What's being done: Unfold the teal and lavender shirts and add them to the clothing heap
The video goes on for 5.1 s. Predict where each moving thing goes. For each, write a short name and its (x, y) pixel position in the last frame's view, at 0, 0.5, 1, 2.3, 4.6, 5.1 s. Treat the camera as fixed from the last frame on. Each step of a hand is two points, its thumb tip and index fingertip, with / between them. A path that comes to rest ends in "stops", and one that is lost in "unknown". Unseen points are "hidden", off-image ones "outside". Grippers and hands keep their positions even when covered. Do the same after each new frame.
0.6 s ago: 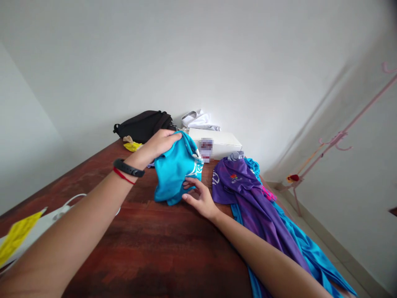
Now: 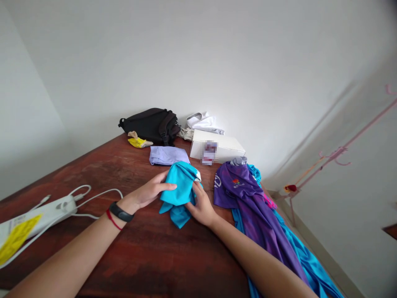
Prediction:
teal shirt: (180, 189) (186, 195) (174, 205) (172, 216) (209, 186) (161, 182)
left hand: (179, 185)/(184, 171) (181, 191)/(184, 177) (142, 160)/(141, 156) (185, 195)/(182, 202) (208, 63)/(214, 44) (149, 68)/(143, 60)
right hand: (182, 202)/(183, 182) (201, 184)/(196, 182) unknown

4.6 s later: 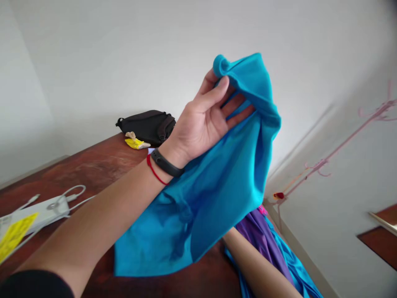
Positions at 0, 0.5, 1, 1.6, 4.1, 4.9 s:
teal shirt: (211, 190) (168, 184) (175, 157) (173, 194) (252, 216) (252, 216)
left hand: (221, 83)/(230, 70) (162, 77)/(158, 70) (146, 50)/(145, 24) (170, 155)/(169, 165) (179, 172)/(180, 167) (159, 162)/(161, 160)

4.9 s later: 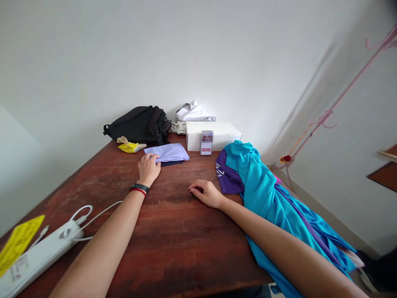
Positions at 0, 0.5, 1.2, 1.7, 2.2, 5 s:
lavender shirt: (169, 152) (163, 147) (180, 199) (179, 182) (190, 191) (131, 173)
left hand: (158, 161)/(160, 158) (150, 134)/(151, 136) (179, 152)/(183, 152) (167, 140)/(168, 145) (175, 172)/(174, 166) unknown
right hand: (192, 190)/(188, 191) (192, 188)/(189, 188) (197, 187)/(190, 176) (204, 173)/(203, 173) (215, 169)/(213, 167) (217, 206)/(218, 208)

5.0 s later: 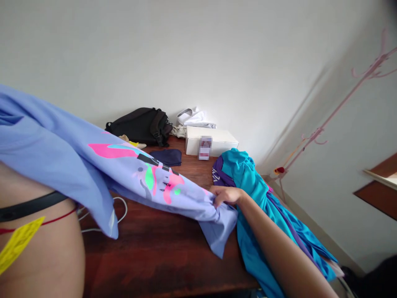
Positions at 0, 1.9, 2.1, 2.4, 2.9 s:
lavender shirt: (133, 170) (266, 211) (327, 211) hidden hidden
right hand: (211, 208)/(212, 211) (284, 128)/(287, 133) (345, 122)/(366, 114) unknown

